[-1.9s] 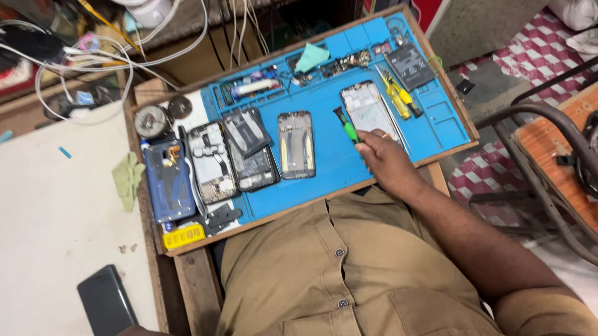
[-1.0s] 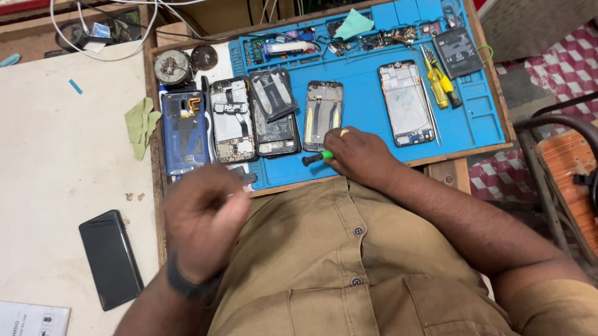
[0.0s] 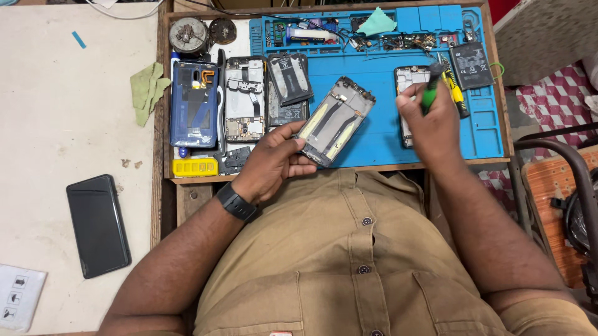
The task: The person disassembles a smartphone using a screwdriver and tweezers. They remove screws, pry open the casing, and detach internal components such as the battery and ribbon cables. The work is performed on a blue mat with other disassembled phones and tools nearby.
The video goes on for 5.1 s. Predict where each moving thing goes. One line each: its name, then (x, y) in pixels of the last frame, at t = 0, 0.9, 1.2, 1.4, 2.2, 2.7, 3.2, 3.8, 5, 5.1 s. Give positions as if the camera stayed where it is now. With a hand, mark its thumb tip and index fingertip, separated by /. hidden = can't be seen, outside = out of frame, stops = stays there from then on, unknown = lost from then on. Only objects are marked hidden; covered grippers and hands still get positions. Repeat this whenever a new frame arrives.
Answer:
green and black screwdriver: (429, 96) (433, 119) (433, 124) (458, 104) (485, 146) (467, 88) (497, 83) (505, 83) (342, 118) (341, 121)
phone display frame with black ribbon cables and yellow strips: (335, 121) (340, 138) (335, 141) (332, 139) (327, 147) (329, 115) (365, 102) (378, 77) (293, 90) (296, 91)
left hand: (303, 141)/(314, 126) (279, 137)/(318, 137) (269, 133)/(321, 132) (263, 134)/(317, 130) (257, 146)/(315, 140) (275, 129)/(314, 115) (356, 141)/(376, 103) (357, 112)/(368, 77) (254, 117)/(281, 92) (257, 120)/(284, 96)
right hand: (397, 103)/(406, 102) (401, 133)/(416, 129) (405, 129)/(418, 130) (472, 98)/(447, 118) (471, 143)/(485, 122) (487, 78)/(489, 64) (513, 74)/(526, 62) (525, 75)/(529, 69) (342, 122)/(336, 114) (341, 124)/(334, 114)

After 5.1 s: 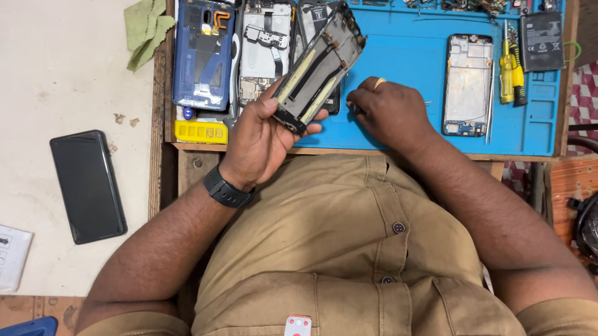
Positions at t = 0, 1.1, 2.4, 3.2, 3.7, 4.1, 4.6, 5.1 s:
green and black screwdriver: (358, 108) (546, 39) (543, 23) outside (508, 116) (449, 135) (454, 131) (467, 121)
phone display frame with black ribbon cables and yellow strips: (317, 68) (349, 93) (349, 109) (348, 131) (350, 135) (358, 137) (359, 148) (367, 156)
left hand: (271, 99)/(303, 73) (279, 116)/(332, 92) (284, 131)/(334, 110) (280, 132)/(336, 123) (275, 131)/(338, 126) (289, 151)/(348, 131) (292, 156)/(354, 145) (299, 159)/(356, 146)
right hand: (357, 111)/(351, 100) (523, 41)/(522, 48) (531, 32)/(525, 25) (585, 15)/(593, 0) (501, 97)/(515, 80) (415, 139)/(428, 104) (431, 139)/(431, 110) (448, 131)/(442, 111)

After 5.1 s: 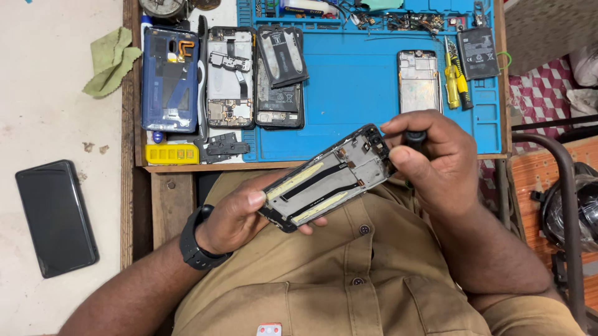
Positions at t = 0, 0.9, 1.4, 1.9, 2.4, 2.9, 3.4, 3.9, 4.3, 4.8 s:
green and black screwdriver: (414, 140) (413, 169) (405, 173) (400, 166) (412, 165) (403, 173) (419, 170) (420, 151) (393, 102) (402, 115)
phone display frame with black ribbon cables and yellow strips: (327, 178) (329, 192) (317, 183) (316, 181) (326, 179) (328, 183) (326, 181) (319, 168) (301, 147) (298, 146)
tiny black camera module: hidden hidden hidden hidden hidden hidden (379, 144) (398, 121) (380, 97) (370, 107)
left hand: (259, 189)/(319, 168) (268, 212)/(320, 188) (250, 182)/(311, 173) (251, 180)/(309, 172) (267, 200)/(318, 179) (280, 221)/(322, 181) (273, 213)/(320, 179) (261, 182)/(315, 164) (246, 164)/(294, 140) (243, 164)/(290, 139)
right hand: (397, 151)/(392, 132) (382, 175)/(391, 153) (389, 185)/(383, 158) (382, 173)/(376, 155) (368, 162)/(392, 139) (365, 149)/(388, 150) (379, 147)/(396, 147) (415, 120)/(414, 121) (380, 104)/(389, 99) (387, 108)/(391, 100)

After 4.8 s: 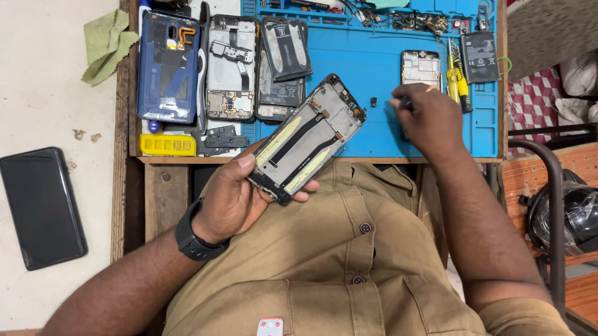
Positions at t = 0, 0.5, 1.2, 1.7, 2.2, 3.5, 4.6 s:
green and black screwdriver: (406, 112) (385, 109) (376, 109) (411, 126) (442, 131) (415, 152) hidden
phone display frame with black ribbon cables and yellow strips: (306, 139) (311, 142) (309, 141) (312, 144) (322, 157) (329, 169) (325, 167)
tiny black camera module: (374, 102) (371, 99) (385, 111) (395, 120) (419, 132) hidden hidden
left hand: (249, 155)/(296, 131) (251, 154)/(301, 134) (249, 151)/(298, 137) (250, 153)/(301, 135) (256, 163)/(309, 148) (270, 179)/(321, 165) (275, 171)/(318, 161)
right hand: (391, 104)/(395, 96) (383, 111)/(372, 95) (374, 111)/(373, 102) (396, 125)/(397, 114) (423, 133)/(419, 125) (380, 138)/(380, 122) (376, 134)/(370, 119)

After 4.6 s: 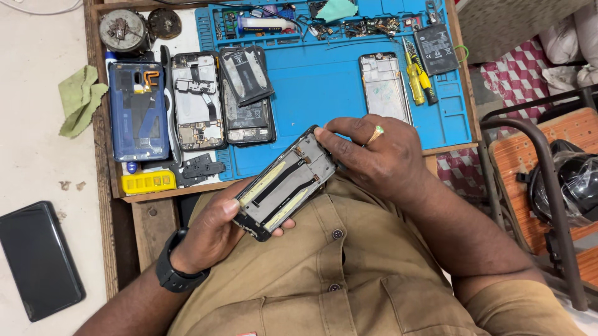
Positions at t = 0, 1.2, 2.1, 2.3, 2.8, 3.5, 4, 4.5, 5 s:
green and black screwdriver: hidden (375, 150) (354, 152) (352, 147) (394, 108) (337, 21) (382, 51) (378, 167) (395, 165)
phone display frame with black ribbon cables and yellow strips: (285, 184) (289, 184) (284, 183) (284, 183) (281, 178) (248, 168) (248, 170) (275, 178) (290, 192)
left hand: (233, 196)/(284, 177) (232, 195)/(285, 177) (238, 201)/(287, 176) (237, 198)/(286, 176) (227, 188)/(277, 165) (197, 181)/(245, 161) (197, 184)/(245, 162) (207, 194)/(267, 168) (219, 206)/(296, 188)
right hand: (330, 144)/(317, 132) (334, 151)/(341, 135) (323, 138)/(332, 131) (323, 138)/(332, 131) (370, 77)/(377, 80) (320, 34)/(330, 34) (366, 10)/(365, 20) (344, 174)/(335, 139) (358, 173)/(352, 145)

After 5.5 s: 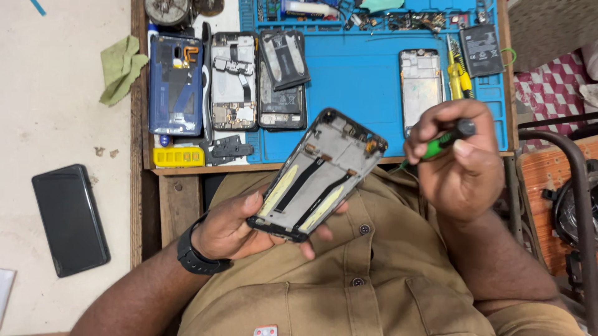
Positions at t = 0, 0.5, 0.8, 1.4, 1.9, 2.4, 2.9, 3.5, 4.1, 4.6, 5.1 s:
green and black screwdriver: (434, 147) (422, 131) (445, 153) (485, 184) (508, 196) (424, 216) (439, 211) (428, 206) (403, 208) (361, 218) (321, 221)
phone display frame with black ribbon cables and yellow strips: (318, 175) (304, 159) (297, 155) (299, 159) (306, 164) (308, 167) (306, 152) (303, 148) (301, 149) (294, 149) (274, 144)
left hand: (254, 189)/(324, 174) (247, 181)/(314, 163) (240, 179)/(308, 156) (240, 181)/(310, 156) (245, 193)/(314, 165) (253, 191)/(315, 165) (250, 181)/(312, 158) (240, 176)/(308, 155) (255, 179)/(313, 153) (251, 182)/(306, 150) (229, 170)/(295, 144)
right hand: (455, 145)/(443, 122) (428, 134)/(453, 115) (464, 149)/(475, 134) (513, 195)/(508, 163) (530, 216)/(526, 175) (451, 235)/(444, 198) (458, 230)/(455, 186) (445, 221)/(449, 193) (441, 198)/(407, 189) (445, 215)/(386, 206) (339, 248)/(344, 225)

